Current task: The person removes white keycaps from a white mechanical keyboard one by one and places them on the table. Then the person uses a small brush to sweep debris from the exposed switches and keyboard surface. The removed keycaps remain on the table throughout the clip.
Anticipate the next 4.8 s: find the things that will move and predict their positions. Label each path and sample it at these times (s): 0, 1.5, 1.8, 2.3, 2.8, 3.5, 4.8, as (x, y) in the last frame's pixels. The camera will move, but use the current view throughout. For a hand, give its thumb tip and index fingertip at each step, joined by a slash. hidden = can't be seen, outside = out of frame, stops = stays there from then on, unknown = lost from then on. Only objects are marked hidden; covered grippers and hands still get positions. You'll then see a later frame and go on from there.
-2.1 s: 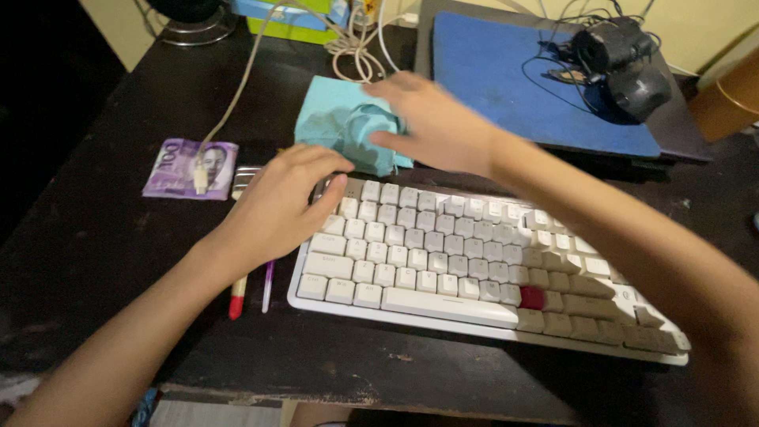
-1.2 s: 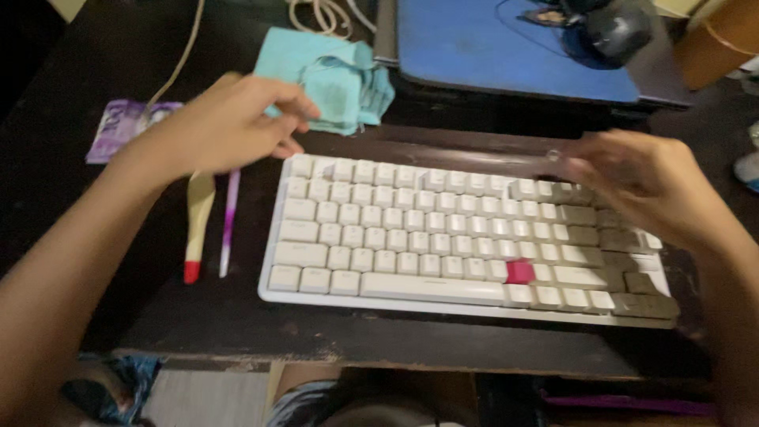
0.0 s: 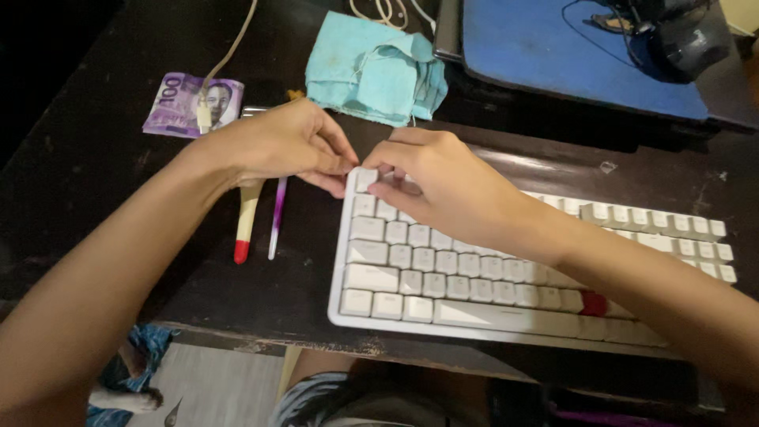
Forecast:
white keycap: (366, 180) (380, 117) stops
white keycap: (405, 187) (405, 187) (405, 187) (406, 184) (400, 116) stops
white keycap: (427, 191) (427, 191) (427, 191) (427, 191) (427, 191) (429, 189) (420, 131)
left hand: (345, 170)/(351, 169) (357, 163)/(347, 165) (358, 166)/(343, 173) (357, 172)/(348, 181) (355, 175)/(343, 182) (356, 174)/(350, 179) (359, 176)/(354, 177)
right hand: (373, 194)/(370, 180) (499, 196)/(505, 189) (483, 199)/(466, 175) (412, 188)/(416, 184) (403, 125)/(410, 113) (433, 198)/(445, 188) (434, 152)/(435, 125)

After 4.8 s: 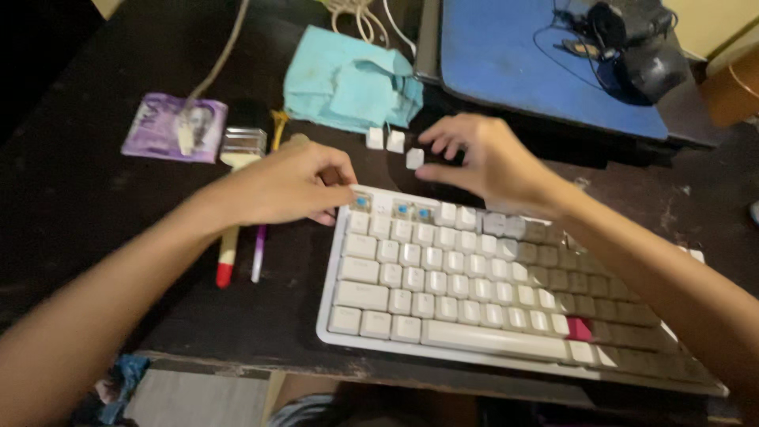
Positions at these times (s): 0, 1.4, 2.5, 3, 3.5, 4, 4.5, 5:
white keycap: (446, 213) (433, 148) stops
white keycap: (466, 218) (466, 218) (460, 215) (467, 214) (469, 217) (457, 156) (451, 154) (451, 154)
right hand: (429, 172)/(430, 146) (436, 159)/(433, 139) (476, 229)/(473, 214) (483, 223)/(473, 208) (470, 229)/(466, 214) (462, 163)/(461, 141) (472, 160)/(469, 133) (500, 235)/(492, 217)

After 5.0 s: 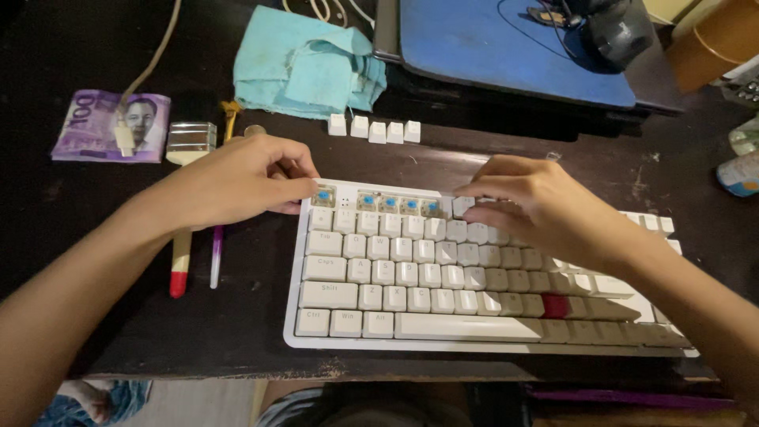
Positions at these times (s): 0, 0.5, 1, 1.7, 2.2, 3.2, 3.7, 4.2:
white keycap: (464, 206) (495, 139) (456, 137) (437, 139) stops
white keycap: (489, 208) (489, 208) (489, 208) (478, 210) (475, 211) (457, 142) stops
white keycap: (509, 210) (509, 210) (509, 210) hidden hidden (498, 212) (524, 165) (479, 142)
right hand: (470, 218)/(462, 199) (512, 145)/(505, 130) (462, 142)/(463, 127) (489, 216)/(482, 191) (495, 219)/(485, 203) (516, 223)/(504, 194) (537, 176)/(530, 166) (484, 151)/(480, 129)

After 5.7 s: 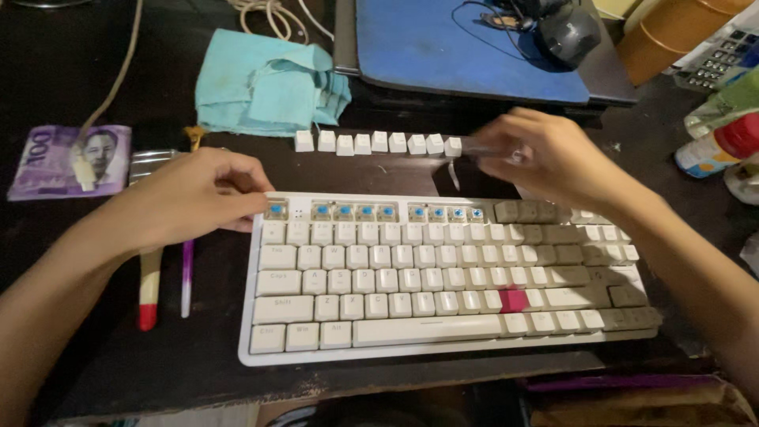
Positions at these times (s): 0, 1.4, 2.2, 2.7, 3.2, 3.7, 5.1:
white keycap: (506, 211) (473, 148) stops
white keycap: (527, 211) (527, 211) (553, 164) (486, 151) (498, 154) (495, 150) (493, 146)
right hand: (488, 171)/(483, 151) (487, 159)/(479, 124) (557, 169)/(550, 152) (492, 156)/(484, 127) (549, 178)/(542, 150) (523, 166)/(518, 133) (544, 155)/(538, 136)

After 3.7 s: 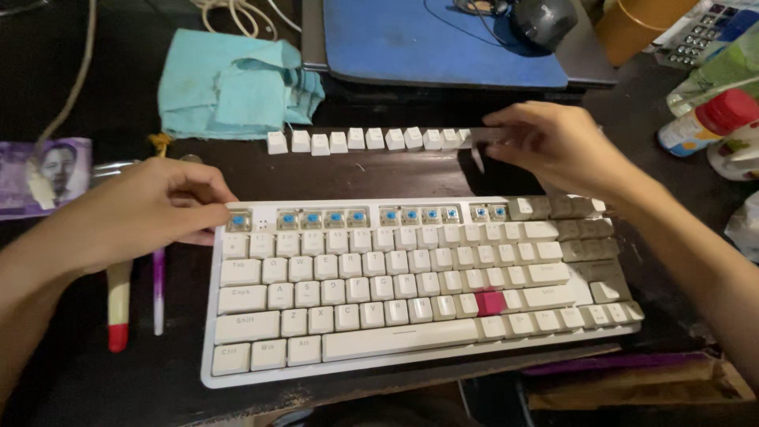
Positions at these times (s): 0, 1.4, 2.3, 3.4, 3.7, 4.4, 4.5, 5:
white keycap: (540, 206) (540, 206) (496, 134) stops
white keycap: (561, 206) (561, 206) (561, 206) (552, 203) (551, 149) (513, 142) (513, 140) (506, 133)
left hand: (238, 215)/(235, 225) (234, 217)/(232, 227) (230, 216)/(224, 222) (218, 217)/(222, 222) (216, 218)/(218, 225) (219, 216)/(220, 223) (222, 214)/(222, 219) (225, 218)/(222, 226)
right hand: (496, 153)/(490, 119) (517, 140)/(511, 120) (502, 144)/(497, 124) (563, 218)/(557, 194) (557, 160)/(558, 141) (535, 145)/(530, 118) (537, 152)/(535, 128) (515, 144)/(514, 117)

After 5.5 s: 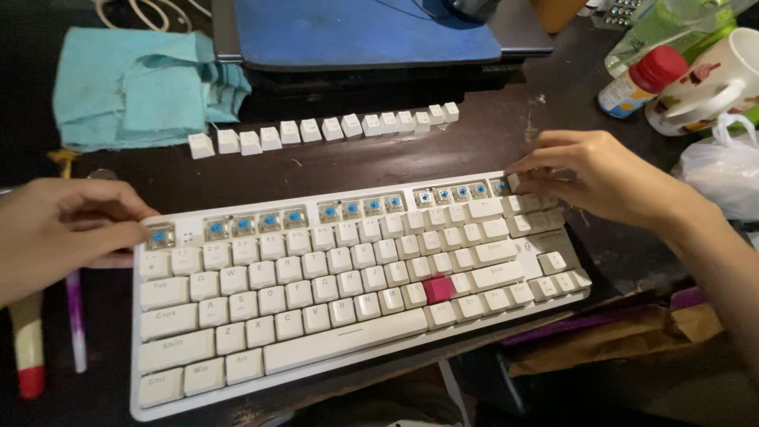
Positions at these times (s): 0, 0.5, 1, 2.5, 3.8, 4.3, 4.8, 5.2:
white mechanical keyboard: (368, 282) (374, 275) (372, 278) (382, 276) (375, 272) (379, 278) (366, 288) (373, 281)
white keycap: (517, 181) (475, 104) (472, 114) (472, 114) (472, 114) (472, 114) (472, 114) hidden
white keycap: (512, 205) (512, 205) (512, 205) (512, 205) (512, 205) (512, 205) (515, 208) (470, 134)
left hand: (152, 229)/(157, 230) (160, 226)/(158, 236) (149, 229)/(152, 237) (162, 230)/(165, 238) (157, 226)/(165, 236) (163, 219)/(177, 229) (152, 221)/(159, 232) (166, 221)/(165, 238)
right hand: (529, 192)/(515, 172) (477, 115)/(470, 95) (536, 165)/(526, 143) (524, 148)/(525, 128) (480, 188)/(480, 168) (538, 218)/(528, 193) (524, 213)/(516, 195) (473, 139)/(478, 120)

